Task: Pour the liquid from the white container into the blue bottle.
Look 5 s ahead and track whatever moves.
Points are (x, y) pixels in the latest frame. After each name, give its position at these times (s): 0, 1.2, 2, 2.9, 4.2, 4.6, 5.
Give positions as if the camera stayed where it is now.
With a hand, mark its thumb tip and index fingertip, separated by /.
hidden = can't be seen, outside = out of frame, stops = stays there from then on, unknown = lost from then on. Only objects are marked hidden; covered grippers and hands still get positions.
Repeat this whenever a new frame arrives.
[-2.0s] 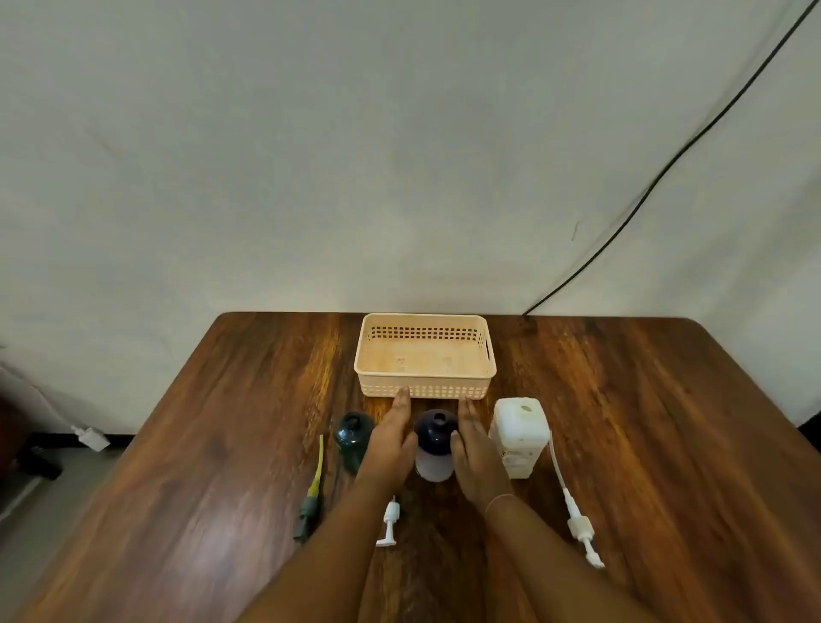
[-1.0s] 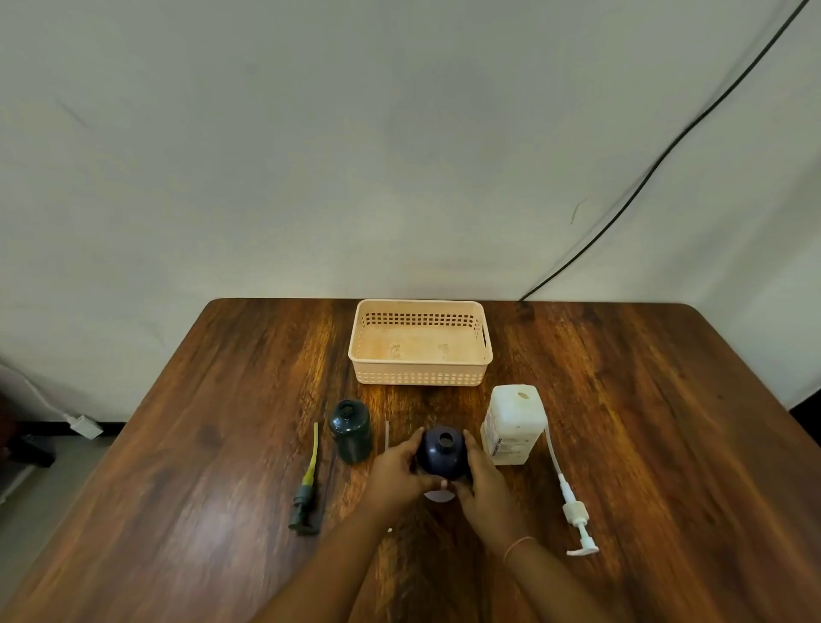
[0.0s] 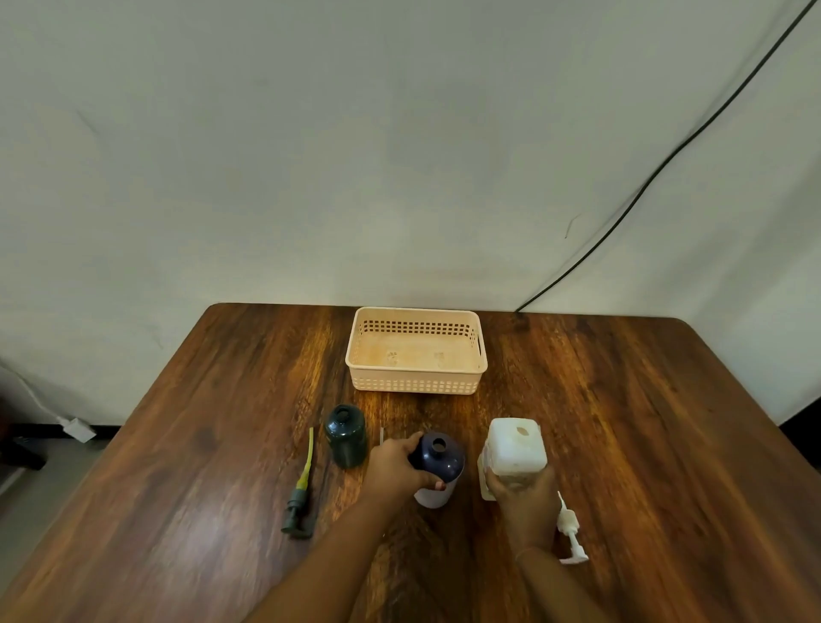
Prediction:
white rectangular container: (513, 456) (514, 425) (512, 418) (516, 416) (509, 421) (517, 440) (518, 445)
left hand: (442, 485)/(416, 431) (441, 482)/(423, 443) (441, 482)/(425, 451) (440, 482)/(426, 447) stops
right hand: (486, 470)/(531, 457) (506, 463)/(500, 411) (504, 456)/(494, 407) (503, 454)/(495, 404) (488, 451)/(526, 415) (494, 460)/(538, 439) (494, 467)/(539, 447)

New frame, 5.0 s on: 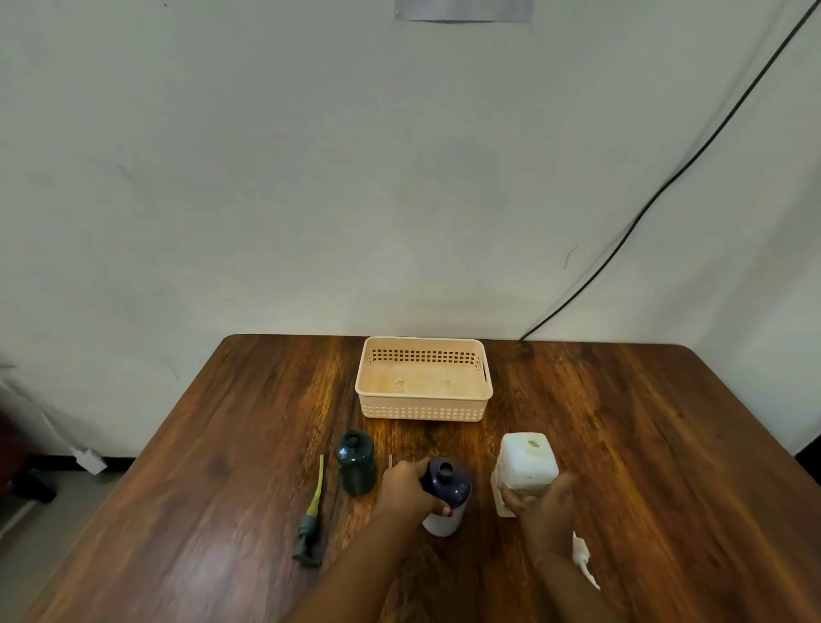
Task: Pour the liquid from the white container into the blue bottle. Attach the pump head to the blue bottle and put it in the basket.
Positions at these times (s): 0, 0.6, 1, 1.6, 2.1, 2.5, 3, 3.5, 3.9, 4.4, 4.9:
small white pump head: (390, 460) (390, 460) (390, 460) (387, 518) (418, 415) (463, 400) (450, 439) (440, 456) (444, 468) (443, 468) (444, 458)
left hand: (448, 511)/(433, 466) (434, 503)/(407, 453) (366, 503)/(374, 492) (374, 517)/(388, 501) (417, 403)/(415, 409) (448, 401)/(451, 407) (435, 436)/(438, 442) (429, 462)/(429, 475) (432, 469)/(443, 456) (434, 488)/(438, 457) (437, 491)/(440, 456)
right hand: (501, 493)/(545, 472) (483, 457)/(526, 429) (379, 515)/(382, 477) (387, 519)/(374, 498) (425, 415)/(421, 404) (471, 412)/(461, 410) (456, 445)/(451, 445) (446, 453)/(444, 455) (458, 464)/(448, 455) (454, 470)/(443, 454) (445, 486)/(449, 454)

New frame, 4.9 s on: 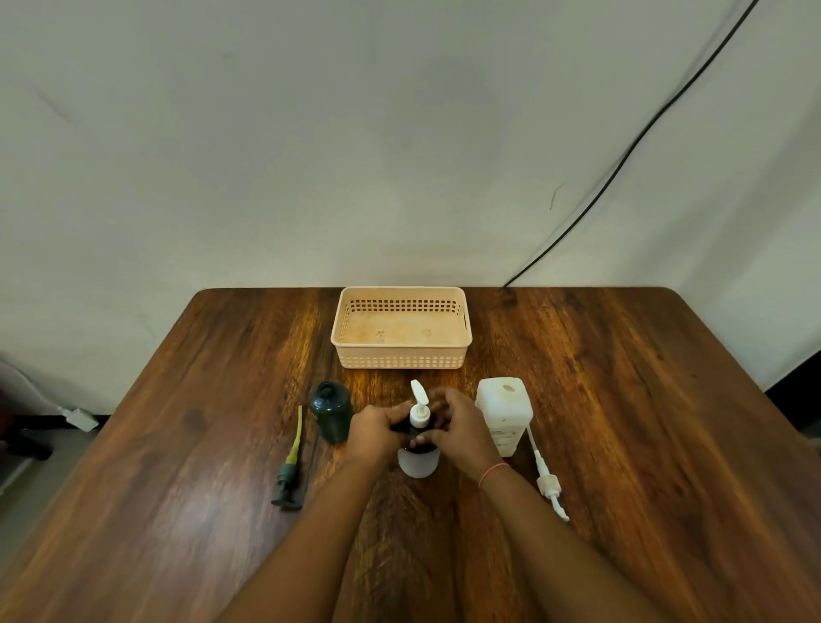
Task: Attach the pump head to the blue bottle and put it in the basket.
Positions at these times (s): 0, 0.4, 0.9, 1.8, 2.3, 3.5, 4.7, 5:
blue-topped translucent bottle: (418, 446) (418, 446) (419, 448) (419, 447) (418, 441) (432, 314) (430, 322) (430, 322)
small white pump head: (419, 406) (419, 413) (422, 413) (419, 412) (418, 408) (434, 286) (431, 294) (431, 294)
left hand: (412, 437)/(415, 404) (411, 440)/(413, 406) (410, 442)/(413, 406) (411, 437)/(413, 406) (412, 433)/(404, 416) (416, 322)/(420, 303) (411, 362)/(403, 338) (415, 423)/(402, 389)
right hand: (419, 433)/(424, 402) (428, 430)/(424, 396) (423, 427)/(431, 411) (416, 422)/(420, 402) (424, 424)/(428, 414) (434, 301)/(441, 303) (422, 357)/(424, 343) (426, 413)/(433, 393)

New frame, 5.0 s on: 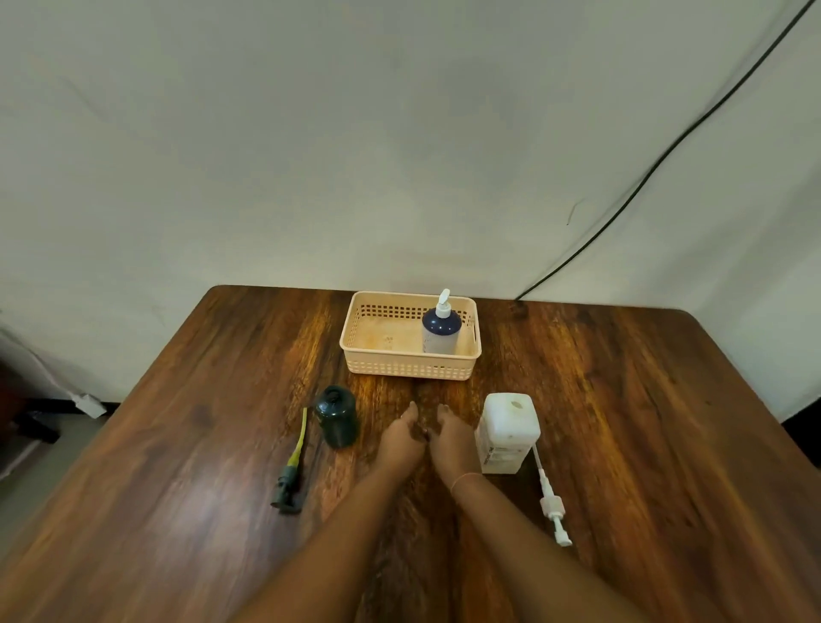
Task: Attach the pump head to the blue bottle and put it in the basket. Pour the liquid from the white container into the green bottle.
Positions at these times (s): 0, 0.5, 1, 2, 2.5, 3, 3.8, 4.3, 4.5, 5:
white rectangular container: (507, 432) (507, 432) (507, 432) (507, 432) (507, 432) (507, 426) (486, 409) (485, 402) (483, 399) (482, 392)
dark green bottle: (336, 416) (336, 416) (337, 416) (413, 434) stops
left hand: (419, 433)/(408, 397) (394, 478)/(389, 432) (327, 437)/(298, 402) (401, 447)/(393, 416) (397, 454)/(388, 421) (413, 434)/(398, 394) (413, 436)/(399, 403) stops
right hand: (432, 423)/(439, 403) (417, 469)/(432, 445) (344, 443)/(361, 404) (418, 455)/(421, 415) (418, 461)/(427, 416) (466, 448)/(542, 417) (464, 438)/(502, 406) (472, 434)/(480, 397) (476, 430)/(479, 393) (477, 422)/(477, 384)

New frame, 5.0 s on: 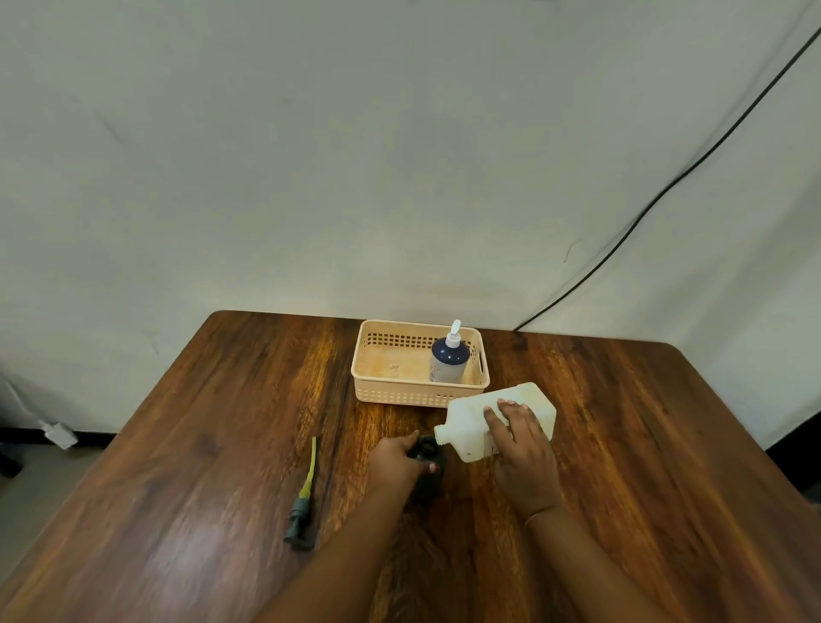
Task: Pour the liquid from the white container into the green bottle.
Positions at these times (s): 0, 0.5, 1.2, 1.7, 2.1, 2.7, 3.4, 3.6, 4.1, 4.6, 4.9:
white rectangular container: (498, 421) (496, 418) (495, 416) (497, 416) (497, 414) (499, 410) (496, 429) (497, 434) (518, 462) stops
left hand: (432, 465)/(413, 430) (431, 464)/(414, 431) (431, 465)/(413, 431) (432, 465)/(413, 431) (431, 465)/(413, 430) (430, 463)/(414, 428) (431, 465)/(413, 432) (432, 464)/(411, 432) (432, 464)/(411, 431) (430, 464)/(410, 427) (415, 458)/(395, 431)
right hand: (494, 451)/(495, 413) (489, 451)/(492, 411) (487, 452)/(489, 411) (489, 452)/(490, 410) (487, 453)/(488, 408) (491, 450)/(490, 405) (490, 463)/(499, 424) (480, 465)/(513, 440) (489, 482)/(538, 467) (479, 481)/(555, 465) (433, 449)/(494, 411)

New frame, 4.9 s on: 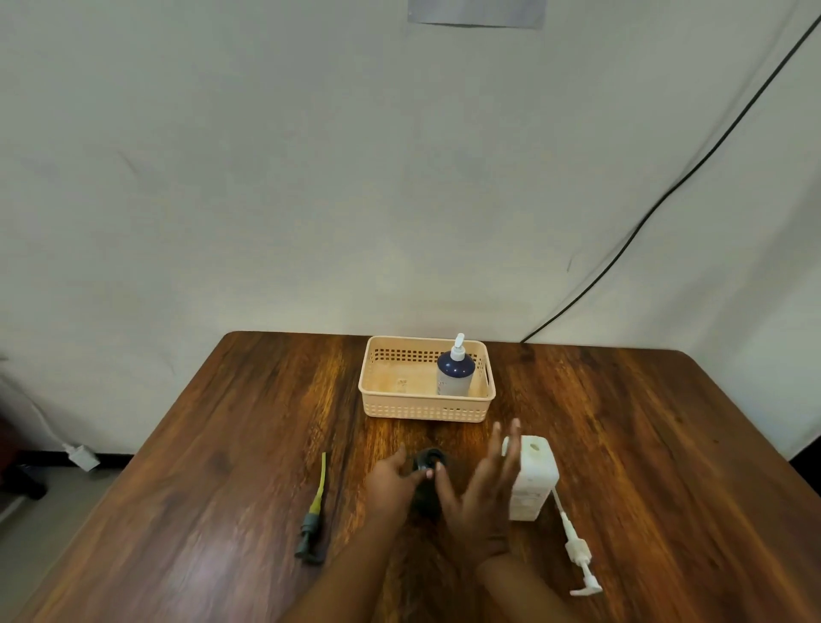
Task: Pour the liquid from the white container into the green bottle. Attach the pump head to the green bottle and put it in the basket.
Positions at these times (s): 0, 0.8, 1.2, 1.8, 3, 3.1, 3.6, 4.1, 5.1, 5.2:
green pump head with yellow tube: (312, 523) (328, 524) (391, 432) (461, 387) (440, 445) (439, 446) (436, 451) (434, 445) stops
left hand: (421, 471)/(402, 444) (324, 529)/(324, 524) (379, 418)/(380, 432) (441, 393)/(455, 409) (432, 475)/(431, 443) (433, 474)/(432, 446) (433, 481)/(427, 451) (434, 477)/(427, 457) (432, 477)/(425, 449) (429, 479)/(423, 450)
right hand: (438, 461)/(496, 422) (338, 557)/(322, 509) (375, 448)/(378, 413) (446, 396)/(445, 385) (432, 464)/(439, 440) (428, 468)/(440, 441) (438, 469)/(437, 440) (433, 474)/(429, 438) (428, 467)/(435, 443) (429, 465)/(435, 443)

